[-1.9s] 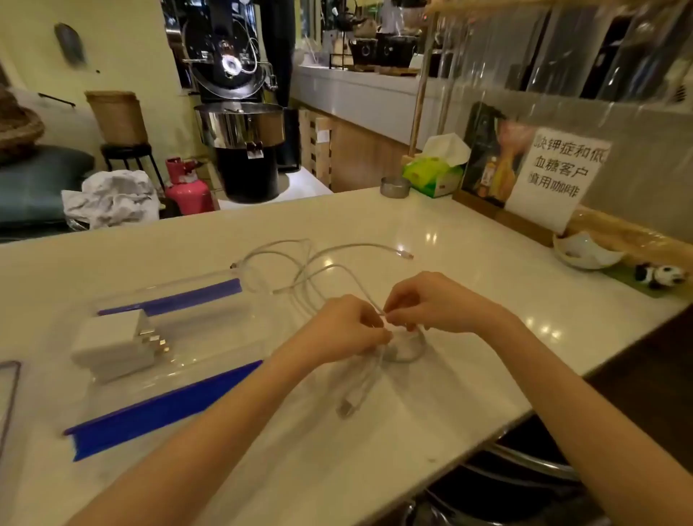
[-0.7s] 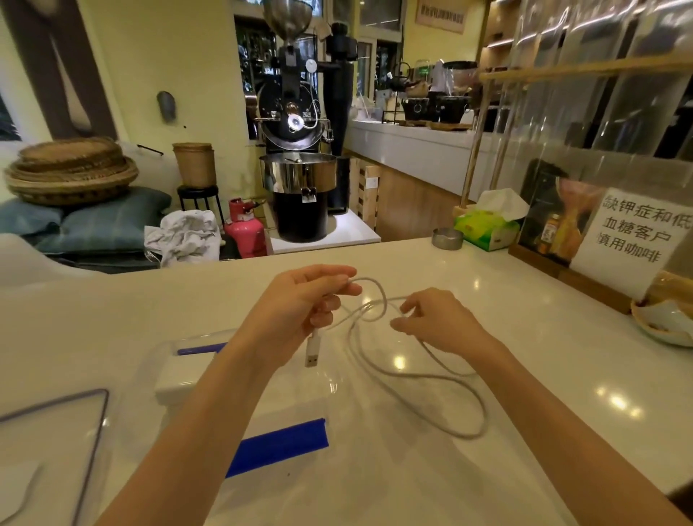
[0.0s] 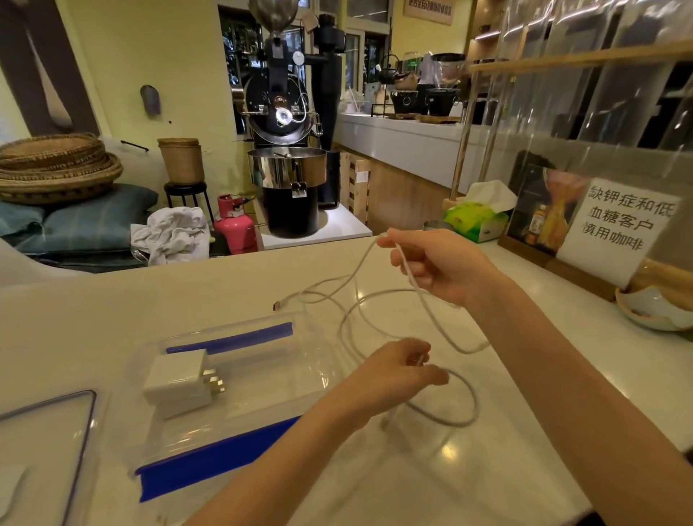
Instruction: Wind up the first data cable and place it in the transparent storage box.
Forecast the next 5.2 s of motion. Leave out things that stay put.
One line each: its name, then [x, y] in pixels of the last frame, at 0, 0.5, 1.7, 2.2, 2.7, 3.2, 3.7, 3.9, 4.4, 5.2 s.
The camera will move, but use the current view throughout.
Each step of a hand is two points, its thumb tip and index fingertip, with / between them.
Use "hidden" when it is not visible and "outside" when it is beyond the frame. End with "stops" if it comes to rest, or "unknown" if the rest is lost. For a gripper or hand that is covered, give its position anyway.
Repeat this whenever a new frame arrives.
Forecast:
white USB data cable: [412, 280] [364, 294] [277, 276] [288, 288] [305, 279] [271, 249] [278, 275] [272, 275] [257, 243] [274, 281]
left hand: [445, 371]/[434, 340] [365, 278]/[390, 284] [266, 210]/[298, 201] [288, 241]/[303, 233] [306, 240]/[343, 274] [235, 167]/[272, 157] [285, 234]/[311, 269] [284, 236]/[322, 288] [241, 190]/[263, 187] [282, 228]/[322, 288]
right hand: [386, 233]/[377, 248] [397, 225]/[386, 228] [284, 289]/[258, 281] [291, 297]/[286, 300] [310, 215]/[306, 207] [289, 280]/[268, 290] [289, 255]/[289, 252] [282, 242]/[278, 219] [279, 288]/[251, 274] [285, 235]/[276, 230]

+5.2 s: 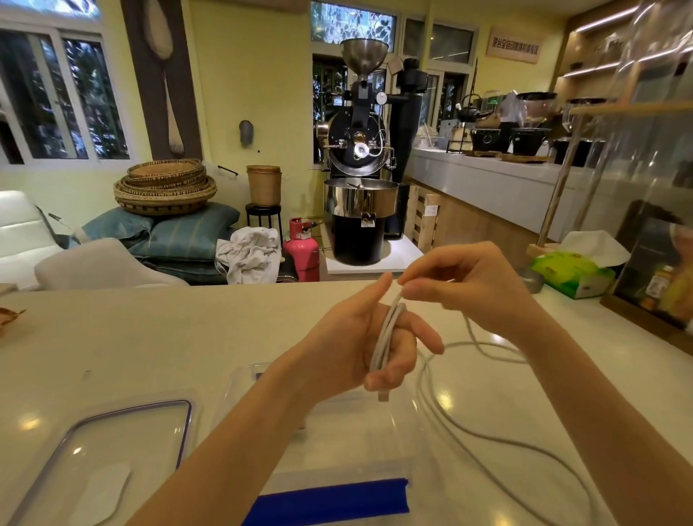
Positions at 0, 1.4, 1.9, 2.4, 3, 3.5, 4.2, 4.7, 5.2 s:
white USB data cable: [386, 334] [391, 334] [370, 328] [362, 335] [369, 364] [362, 398] [384, 329] [369, 345] [366, 337]
left hand: [396, 278]/[439, 350] [417, 290]/[428, 357] [376, 261]/[392, 272] [367, 292]/[394, 313] [386, 308]/[408, 381] [416, 325]/[415, 391] [369, 301]/[374, 331] [356, 318]/[359, 344] [352, 311]/[354, 339]
right hand: [403, 289]/[393, 281] [419, 282]/[405, 271] [391, 328]/[366, 315] [379, 395]/[360, 391] [380, 346]/[380, 339] [381, 342]/[384, 358] [388, 291]/[375, 292] [383, 326]/[377, 332] [375, 317]/[371, 301]

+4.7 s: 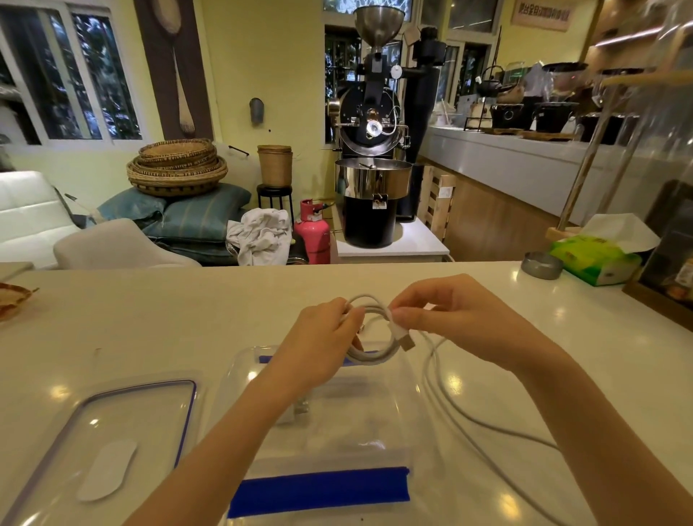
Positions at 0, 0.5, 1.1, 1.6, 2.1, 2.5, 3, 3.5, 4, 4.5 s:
white USB data cable: [372, 331] [368, 323] [362, 303] [361, 322] [357, 358] [360, 384] [361, 396] [363, 402] [371, 405] [373, 401]
left hand: [360, 302]/[362, 329] [356, 295]/[357, 324] [348, 281]/[354, 310] [352, 297]/[349, 325] [353, 333]/[355, 360] [360, 357]/[355, 383] [359, 374]/[350, 392] [370, 410]/[357, 397] [374, 413]/[354, 401] [377, 387]/[357, 384]
right hand: [387, 312]/[381, 318] [379, 303]/[375, 286] [395, 299]/[367, 298] [394, 303]/[408, 327] [388, 344]/[380, 372] [366, 370]/[373, 367] [379, 359]/[378, 355] [377, 363]/[376, 354] [376, 366]/[377, 357] [405, 322]/[402, 327]

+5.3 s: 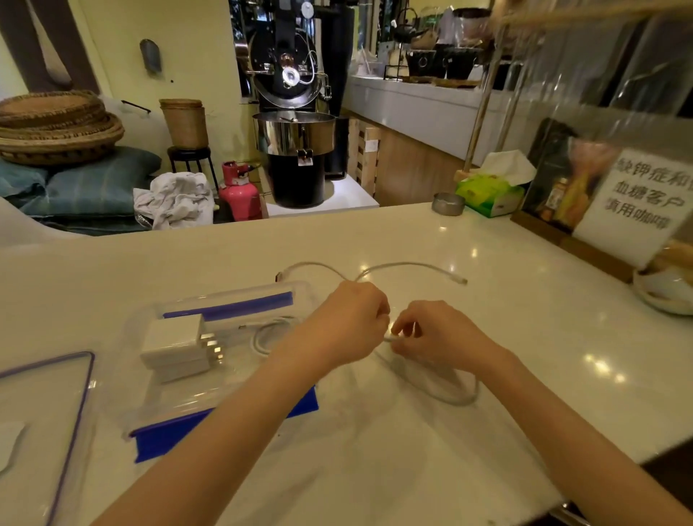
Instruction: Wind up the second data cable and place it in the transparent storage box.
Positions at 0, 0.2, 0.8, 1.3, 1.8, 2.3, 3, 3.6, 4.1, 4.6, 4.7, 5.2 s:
white USB data cable: [392, 338] [398, 330] [386, 304] [393, 303] [376, 315] [329, 287] [367, 275] [256, 247] [252, 249] [265, 235] [255, 226] [234, 226]
left hand: [385, 306]/[391, 304] [389, 343]/[393, 336] [402, 343]/[391, 354] [342, 212]/[366, 211] [304, 176]/[336, 174] [228, 164]/[269, 152] [280, 210]/[327, 227] [229, 183]/[277, 176] [264, 187]/[312, 211] [279, 222]/[310, 241] [268, 217]/[304, 239] [226, 180]/[279, 181]
right hand: [392, 339]/[392, 333] [396, 336]/[394, 338] [401, 306]/[397, 309] [414, 314]/[406, 314] [380, 291]/[366, 283] [287, 256]/[291, 283] [286, 201]/[294, 222] [273, 256]/[236, 221] [276, 267]/[312, 283] [284, 220]/[279, 245] [278, 223]/[269, 247] [261, 281]/[263, 309]

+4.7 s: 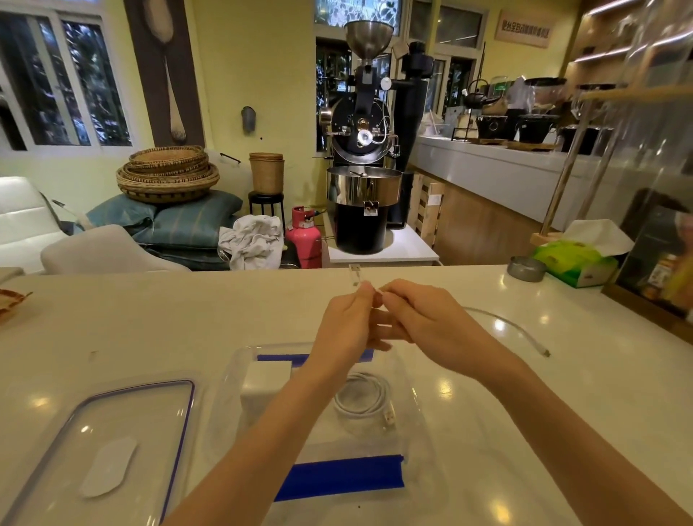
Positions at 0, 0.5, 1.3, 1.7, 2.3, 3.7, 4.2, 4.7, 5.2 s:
white USB data cable: [365, 291] [350, 291] [373, 332] [341, 302] [346, 291] [349, 281] [371, 325] [345, 311] [354, 337]
left hand: [369, 280]/[398, 302] [338, 245]/[388, 250] [378, 305]/[400, 331] [322, 266]/[364, 268] [331, 239]/[384, 246] [335, 233]/[389, 238] [386, 310]/[404, 356] [345, 284]/[354, 335] [343, 289]/[341, 320]
right hand: [380, 288]/[369, 309] [359, 341]/[358, 369] [375, 310]/[362, 305] [357, 327]/[344, 342] [369, 333]/[376, 361] [362, 325]/[356, 352] [376, 306]/[370, 315] [367, 326]/[349, 296] [364, 301]/[358, 282]

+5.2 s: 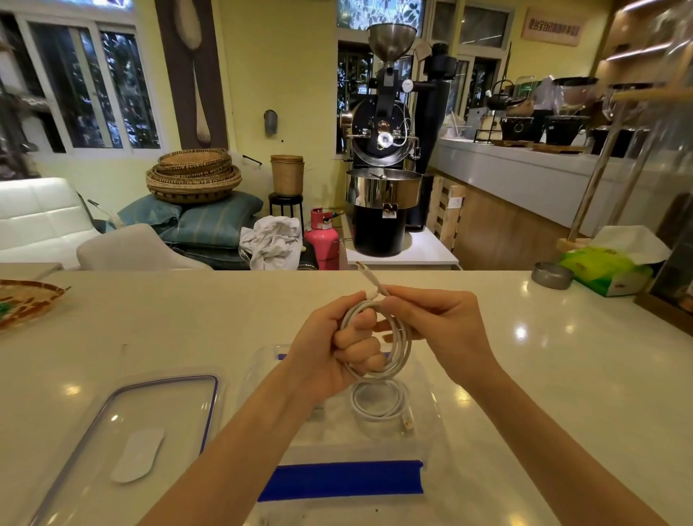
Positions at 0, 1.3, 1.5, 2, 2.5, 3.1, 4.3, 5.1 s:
white USB data cable: [376, 339] [389, 322] [383, 322] [379, 324] [373, 311] [380, 318] [399, 331] [375, 311]
left hand: [365, 292]/[364, 322] [374, 313]/[378, 306] [377, 308]/[358, 286] [373, 308]/[387, 307] [325, 286]/[319, 269] [364, 298]/[376, 300] [387, 318]/[402, 308] [357, 303]/[373, 306]
right hand: [387, 305]/[381, 285] [399, 295]/[399, 278] [395, 294]/[398, 269] [390, 298]/[392, 272] [395, 298]/[394, 280] [393, 300]/[394, 280] [393, 312]/[375, 301] [460, 268]/[452, 260]

